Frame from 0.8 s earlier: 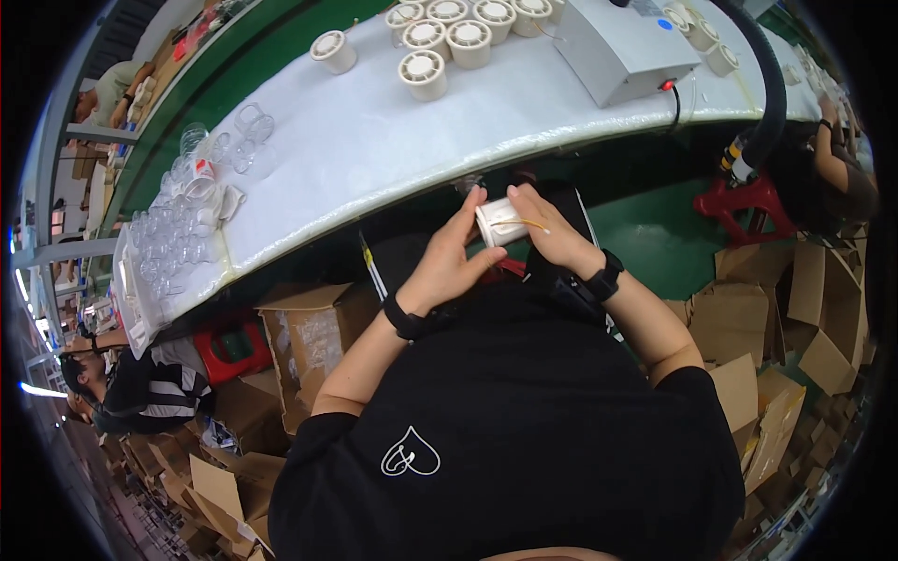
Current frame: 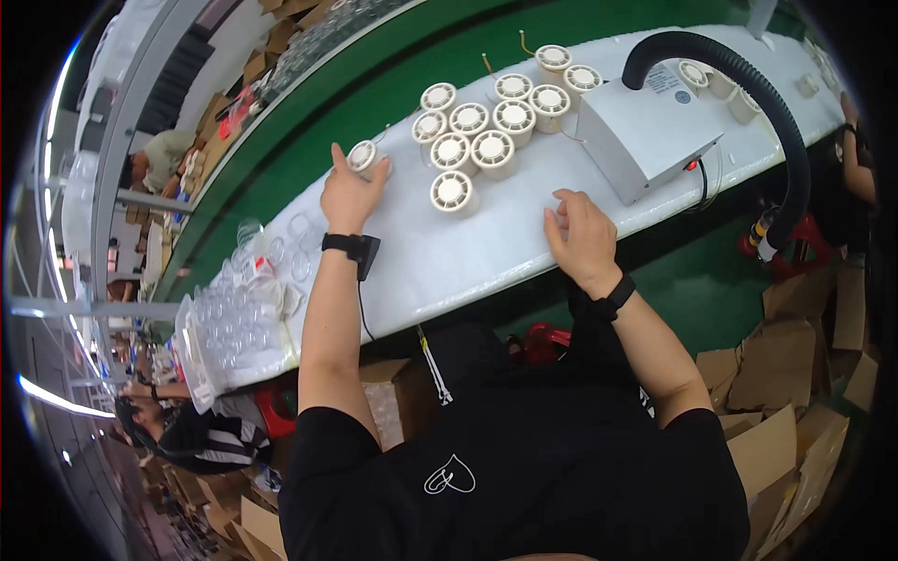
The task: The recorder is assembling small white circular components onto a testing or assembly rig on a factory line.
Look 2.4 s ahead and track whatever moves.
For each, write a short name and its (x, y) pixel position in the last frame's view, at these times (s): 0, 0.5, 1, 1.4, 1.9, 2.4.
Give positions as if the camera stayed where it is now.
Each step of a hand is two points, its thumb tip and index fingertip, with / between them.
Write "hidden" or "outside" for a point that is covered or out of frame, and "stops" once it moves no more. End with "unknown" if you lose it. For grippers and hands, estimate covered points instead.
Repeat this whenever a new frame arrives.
white cylindrical vented component: (362, 157) (372, 61) (352, 103) stops
white cylindrical vented component: (492, 153) (492, 153) (492, 153) (492, 153) (540, 195) (703, 284)
clear plastic cup: hidden hidden hidden (330, 195) (425, 239) (405, 242)
left hand: (384, 174)/(340, 149) (388, 68)/(360, 68) (347, 168)/(319, 160) (346, 203)/(333, 208) (448, 249)/(407, 225) (432, 243)/(396, 226)
right hand: (555, 212)/(562, 195) (550, 226)/(550, 214) (565, 213)/(562, 205) (528, 180)/(540, 153) (528, 207)/(556, 160) (684, 280)/(713, 266)

